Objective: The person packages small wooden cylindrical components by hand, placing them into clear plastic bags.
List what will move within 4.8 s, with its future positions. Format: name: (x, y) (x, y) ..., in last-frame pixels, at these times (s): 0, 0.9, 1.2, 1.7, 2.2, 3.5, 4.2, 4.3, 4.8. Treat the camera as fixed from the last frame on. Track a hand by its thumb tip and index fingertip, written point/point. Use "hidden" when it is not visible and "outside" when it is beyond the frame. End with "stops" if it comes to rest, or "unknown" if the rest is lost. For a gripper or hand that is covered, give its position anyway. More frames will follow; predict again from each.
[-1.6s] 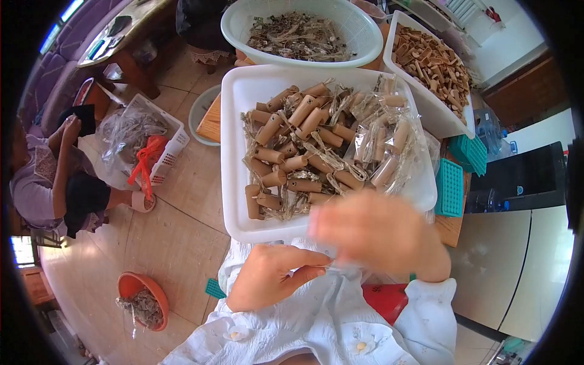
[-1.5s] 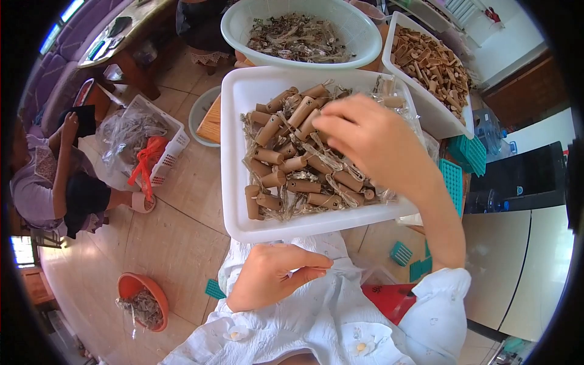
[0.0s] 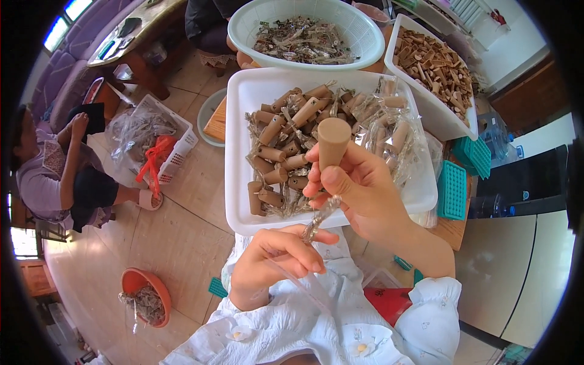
wooden cylinder with cord: (332, 146) (348, 227) (324, 196) (305, 234) (351, 177) (372, 237) (353, 237) stops
small clear plastic bag: (301, 283) (310, 279) (312, 278) (316, 267) (316, 257) (330, 241) (325, 247) (322, 247) (320, 236)
left hand: (307, 272)/(313, 267) (313, 259)/(322, 249) (311, 281)/(330, 273) (305, 280)/(321, 274) (315, 263)/(319, 251) (326, 264)/(316, 234) (330, 264)/(331, 234) (334, 269)/(338, 236) (322, 255)/(315, 214)
right hand: (330, 169)/(310, 154) (328, 246)/(324, 226) (326, 224)/(323, 205) (327, 242)/(306, 217) (367, 200)/(360, 176) (380, 258)/(395, 234) (365, 252)/(372, 235) (359, 252)/(367, 235) (359, 253)/(371, 234)

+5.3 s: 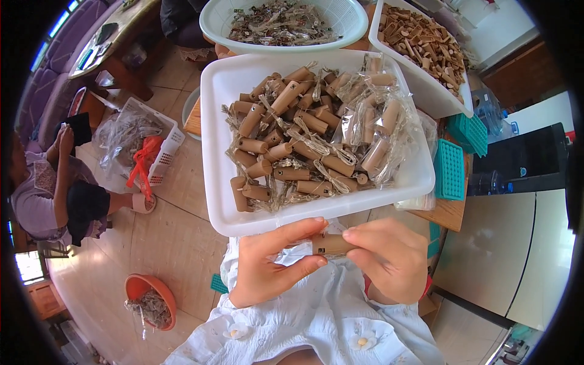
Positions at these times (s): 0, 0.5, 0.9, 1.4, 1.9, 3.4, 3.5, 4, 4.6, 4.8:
wooden cylinder with cord: (334, 245) (321, 241) (316, 250) (316, 250) (316, 251) (337, 233) (321, 243) (329, 254) (333, 285) (330, 271)
small clear plastic bag: (313, 243) (311, 245) (309, 253) (313, 258) (311, 259) (337, 233) (321, 243) (329, 252) (333, 285) (330, 268)
left hand: (326, 266)/(316, 223) (324, 267)/(316, 215) (319, 275)/(313, 217) (311, 268)/(312, 216) (306, 270)/(310, 211) (324, 255)/(307, 208) (330, 257)/(303, 219) (312, 252)/(308, 242) (209, 217)/(204, 219) (240, 267)/(242, 263)
right hand: (350, 255)/(350, 235) (335, 248)/(344, 220) (328, 275)/(337, 239) (360, 241)/(373, 226) (360, 234)/(379, 220) (336, 261)/(334, 228) (353, 262)/(336, 212) (334, 232)/(323, 218) (335, 262)/(329, 261) (344, 244)/(331, 242)

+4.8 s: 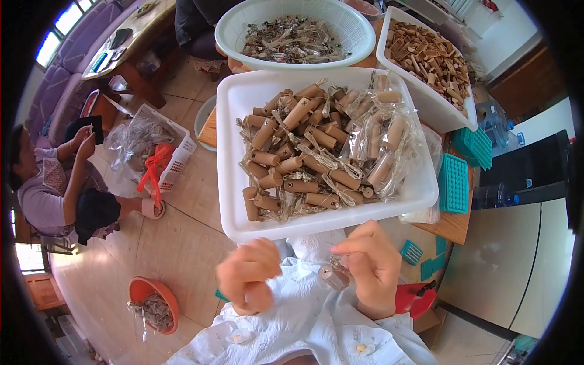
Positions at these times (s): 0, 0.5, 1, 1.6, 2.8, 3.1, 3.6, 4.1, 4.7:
wooden cylinder with cord: (334, 277) (335, 283) (337, 275) (406, 182) stops
wooden cylinder with cord: (297, 112) (297, 112) (297, 112) (297, 112) (297, 112) (297, 112) (297, 112) (304, 109) (330, 222)
small clear plastic bag: (334, 275) (335, 278) (332, 271) (406, 182) stops
small clear plastic bag: hidden hidden hidden hidden (322, 273) (314, 270) (324, 280) (286, 266) (322, 262)
left hand: (249, 270)/(251, 267) (321, 272)/(313, 264) (328, 281)/(315, 258) (334, 281)/(334, 269) (325, 296)/(329, 258) (313, 283)/(310, 263) (308, 290)/(317, 281) (282, 276)/(289, 263) (308, 284)/(315, 275)
right hand: (348, 252)/(336, 250) (355, 258)/(339, 263) (341, 257)/(365, 263) (444, 200)/(455, 189) (346, 310)/(332, 286) (335, 297)/(323, 276) (320, 144)/(304, 127) (317, 122)/(305, 103) (348, 235)/(338, 207)

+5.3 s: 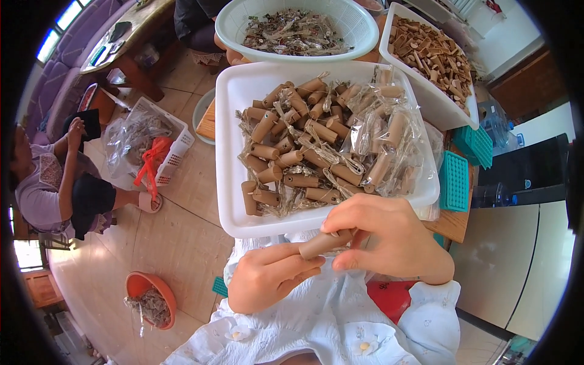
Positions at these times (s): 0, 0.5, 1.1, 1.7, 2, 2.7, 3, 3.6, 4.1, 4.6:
wooden cylinder with cord: (325, 243) (402, 189) (335, 239) (312, 239) (305, 236) (308, 248) (324, 237) (330, 248) (335, 258) (320, 259)
small clear plastic bag: (302, 254) (286, 250) (318, 239) (299, 247) (296, 243) (310, 251) (324, 237) (309, 252) (335, 256) (320, 254)
left hand: (316, 272)/(318, 261) (302, 260)/(296, 249) (317, 264)/(311, 245) (319, 257)/(313, 226) (317, 251)/(310, 218) (317, 263)/(313, 228) (315, 253)/(311, 225) (311, 263)/(319, 252) (185, 236)/(177, 238) (290, 264)/(283, 250)
right hand: (335, 266)/(330, 230) (405, 212)/(413, 179) (350, 253)/(348, 229) (331, 252)/(330, 229) (318, 255)/(311, 234) (342, 250)/(331, 213) (341, 227)/(331, 210) (320, 268)/(317, 253) (346, 261)/(337, 252) (340, 243)/(319, 236)

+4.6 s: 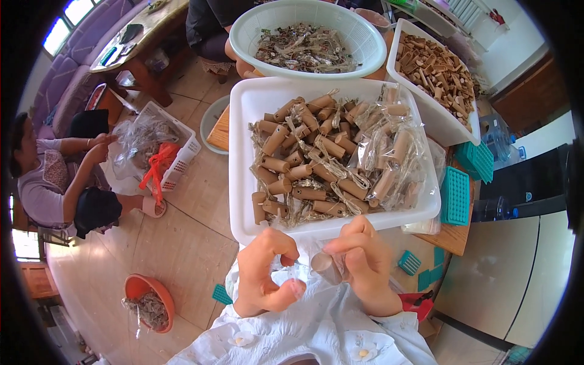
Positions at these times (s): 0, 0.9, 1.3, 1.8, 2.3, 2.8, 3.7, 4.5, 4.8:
wooden cylinder with cord: (327, 267) (325, 282) (341, 256) (396, 242) (420, 167) stops
small clear plastic bag: (327, 263) (328, 273) (339, 256) (392, 244) (420, 168) stops
small clear plastic bag: hidden hidden hidden hidden hidden (415, 225) (355, 274) (381, 314) (374, 303)
left hand: (298, 271)/(292, 259) (302, 249)/(308, 255) (331, 259)/(324, 246) (193, 275)/(198, 278) (204, 237)/(207, 235) (214, 263)/(216, 254) (360, 283)/(374, 250) (355, 307)/(369, 294) (348, 300)/(358, 288)
right hand: (346, 253)/(327, 246) (374, 251)/(338, 264) (365, 239)/(359, 249) (410, 225)/(420, 221) (434, 170)/(444, 154) (413, 228)/(430, 211) (363, 303)/(352, 278) (309, 182)/(307, 171) (309, 171)/(306, 163)

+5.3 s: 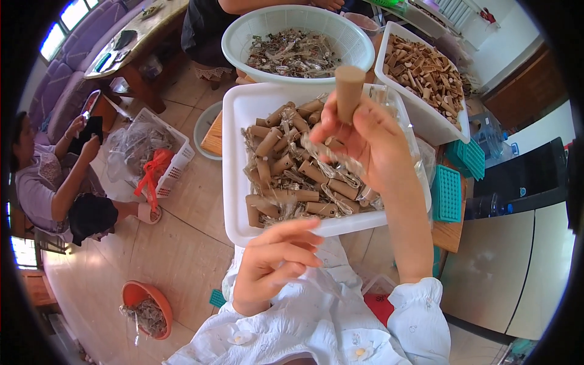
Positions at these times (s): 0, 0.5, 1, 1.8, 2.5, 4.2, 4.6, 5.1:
wooden cylinder with cord: (349, 94) (300, 184) (294, 212) (378, 236) (336, 241) (322, 247) (303, 247) (302, 253)
small clear plastic bag: (319, 278) (299, 262) (280, 269) (305, 231) (320, 238) (314, 243) (302, 245) (303, 252)
left hand: (312, 272)/(318, 264) (302, 254)/(308, 246) (291, 257)/(292, 245) (289, 247)/(280, 228) (312, 263)/(306, 234) (328, 272)/(315, 223) (313, 263)/(287, 212) (316, 266)/(297, 214)
right hand: (366, 102)/(332, 103) (314, 198)/(298, 188) (310, 230)/(298, 200) (413, 239)/(395, 215) (354, 247)/(353, 230) (329, 248)/(336, 222) (311, 278)/(316, 233) (307, 278)/(306, 238)

